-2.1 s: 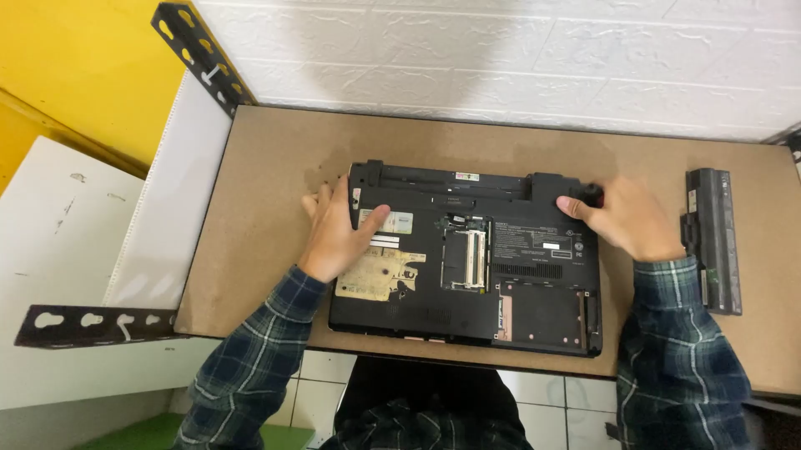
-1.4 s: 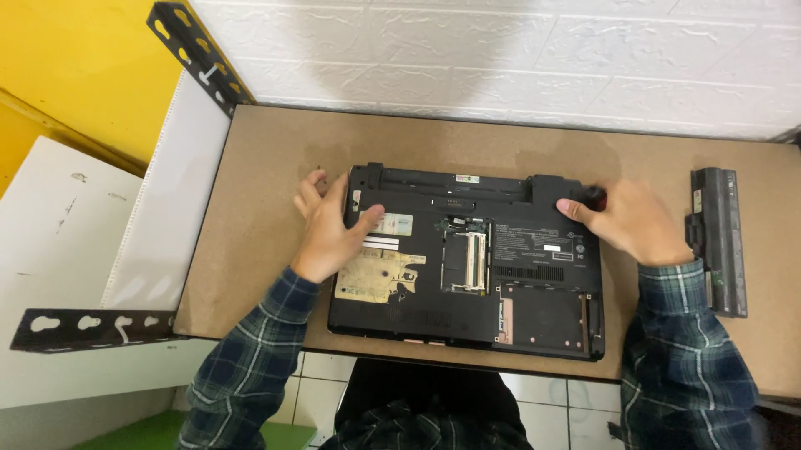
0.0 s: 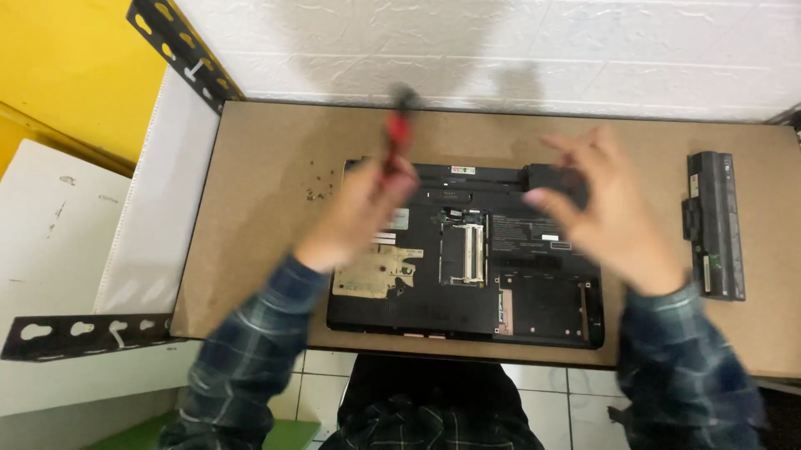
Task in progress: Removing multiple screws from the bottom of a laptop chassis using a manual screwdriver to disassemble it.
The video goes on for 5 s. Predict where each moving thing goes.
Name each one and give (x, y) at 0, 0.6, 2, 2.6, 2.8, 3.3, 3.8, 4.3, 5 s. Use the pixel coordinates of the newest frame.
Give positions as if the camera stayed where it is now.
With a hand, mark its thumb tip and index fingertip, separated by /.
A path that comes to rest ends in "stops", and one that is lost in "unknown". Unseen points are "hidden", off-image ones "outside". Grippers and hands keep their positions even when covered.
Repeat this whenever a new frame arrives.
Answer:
black laptop: (464, 254) (464, 254) (464, 254) (464, 254) (464, 254) (464, 254) (461, 253) (480, 250) (533, 238)
red and black screwdriver: (396, 144) (326, 174) (432, 147) (438, 176) (461, 191) (481, 198) (498, 187) (513, 179) (554, 177)
left hand: (408, 180)/(411, 194) (334, 188)/(332, 204) (461, 159)/(462, 152) (464, 162)/(477, 154) (477, 185)/(500, 168) (482, 207)/(487, 201) (482, 272)/(495, 194) (491, 273)/(516, 184) (555, 269)/(544, 183)
right hand: (531, 195)/(539, 139) (606, 273)/(588, 248) (605, 241)/(587, 248) (568, 206)/(588, 196) (554, 232)/(590, 201) (550, 234)/(588, 195) (553, 232)/(585, 193) (573, 226)/(605, 188) (630, 237)/(676, 189)

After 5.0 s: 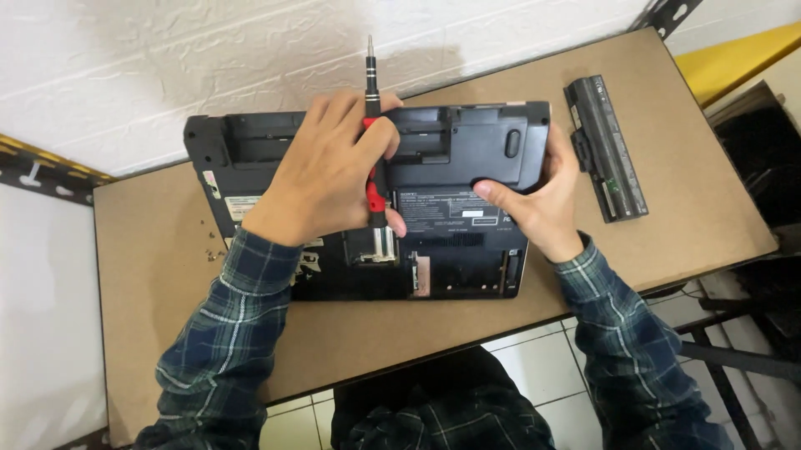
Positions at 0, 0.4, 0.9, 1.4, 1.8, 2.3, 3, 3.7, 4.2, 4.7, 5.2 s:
red and black screwdriver: (376, 150) (298, 116) (422, 159) (503, 165) (588, 149) (569, 127) (562, 115) (549, 128) (552, 162) (551, 142) (578, 126)
left hand: (420, 238)/(375, 158) (307, 132)/(326, 79) (470, 165)/(481, 139) (533, 161)/(526, 148) (561, 142)/(561, 132) (565, 142)/(566, 149) (563, 115)/(587, 97) (548, 129)/(555, 124) (548, 153)/(563, 156) (541, 133)/(537, 132) (539, 127)/(570, 123)
right hand: (479, 183)/(509, 122) (475, 183)/(510, 124) (467, 188)/(507, 125) (491, 173)/(508, 128) (488, 187)/(520, 155) (483, 178)/(514, 143) (487, 175)/(513, 168) (483, 176)/(512, 161) (489, 177)/(516, 161) (490, 174)/(523, 160) (487, 177)/(523, 156)

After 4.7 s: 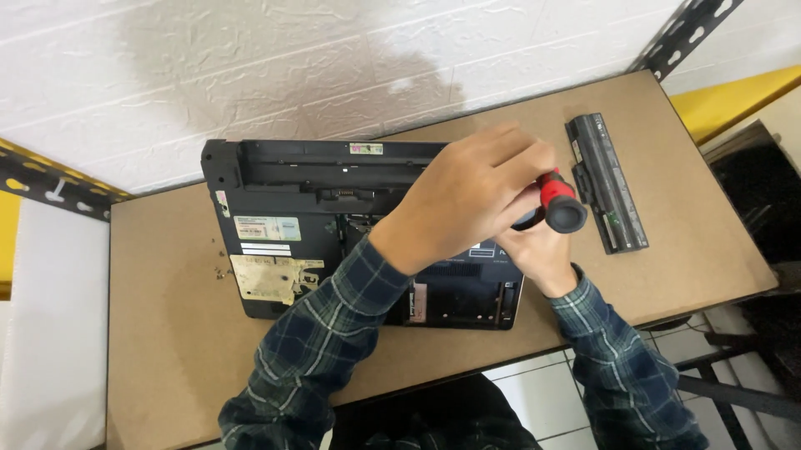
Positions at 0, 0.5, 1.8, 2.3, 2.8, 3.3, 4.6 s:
red and black screwdriver: (552, 186) (578, 172) (599, 186) (585, 153) (501, 144) (524, 164) (559, 197)
left hand: (543, 177)/(539, 177) (542, 170)/(570, 169) (558, 177)/(576, 164) (588, 174)/(567, 142) (529, 158)/(520, 141) (537, 166)/(533, 153) (532, 180)/(565, 181)
right hand: (494, 209)/(527, 197) (492, 212)/(526, 193) (492, 210)/(507, 202) (491, 213)/(513, 182) (479, 211)/(509, 175) (485, 208)/(510, 178) (490, 215)/(525, 175)

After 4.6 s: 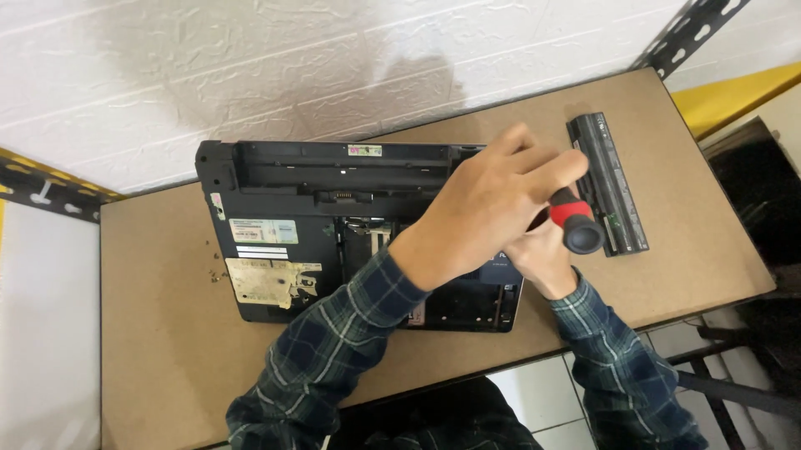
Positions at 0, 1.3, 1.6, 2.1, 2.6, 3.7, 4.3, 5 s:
red and black screwdriver: (562, 200) (597, 188) (509, 129) (510, 157) (555, 180) (600, 183) (440, 149) (342, 167)
left hand: (534, 181)/(569, 185) (561, 154)/(555, 169) (565, 145)/(543, 131) (539, 173)/(535, 163) (543, 183)/(545, 179) (581, 172)/(567, 159) (509, 144)/(487, 181) (387, 155)/(381, 178)
right hand: (490, 215)/(526, 174) (488, 219)/(515, 187) (483, 213)/(516, 154) (478, 215)/(512, 180) (486, 215)/(519, 193) (464, 211)/(502, 168) (471, 228)/(517, 165) (465, 211)/(504, 195)

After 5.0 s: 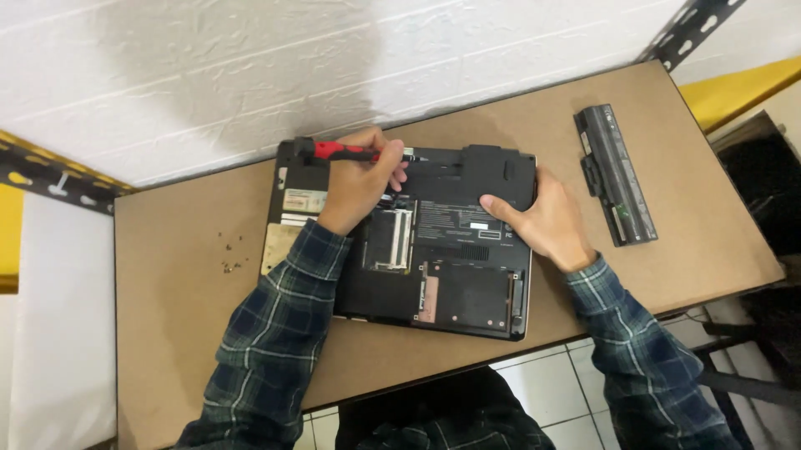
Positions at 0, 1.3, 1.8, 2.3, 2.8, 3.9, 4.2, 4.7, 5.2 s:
red and black screwdriver: (357, 154) (507, 95) (531, 119) (539, 130) (546, 130) (555, 125) (556, 122) (535, 127) (542, 129)
left hand: (401, 142)/(395, 165) (535, 122)/(538, 110) (539, 147)/(532, 153) (539, 157)/(540, 155) (546, 162)/(544, 152) (557, 151)/(564, 134) (560, 147)/(546, 145) (549, 145)/(529, 145) (552, 145)/(550, 132)
right hand: (477, 196)/(515, 182) (533, 148)/(537, 147) (545, 114)/(554, 69) (541, 111)/(541, 122) (555, 115)/(541, 110) (571, 111)/(548, 96) (549, 114)/(549, 101) (542, 110)/(529, 91) (542, 129)/(530, 92)

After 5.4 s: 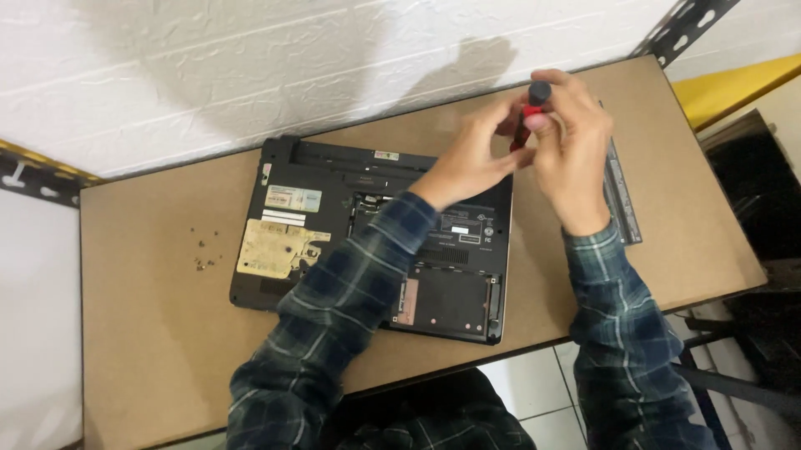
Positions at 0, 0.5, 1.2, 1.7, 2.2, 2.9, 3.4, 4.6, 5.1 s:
red and black screwdriver: (524, 127) (524, 128) (534, 125) (530, 133) (528, 129) (510, 122) (520, 121) (517, 120) (503, 110)
left hand: (540, 149)/(544, 97) (539, 159)/(549, 119) (541, 147)/(522, 150) (538, 154)/(507, 150) (540, 152)/(512, 153) (534, 144)/(510, 142) (534, 143)/(524, 134) (531, 141)/(523, 136) (523, 128)/(517, 121)
right hand: (540, 119)/(523, 107) (539, 120)/(513, 101) (530, 122)/(518, 86) (530, 112)/(528, 85) (570, 102)/(560, 63) (564, 106)/(560, 97) (552, 115)/(551, 100) (547, 117)/(549, 102) (531, 153)/(526, 137)

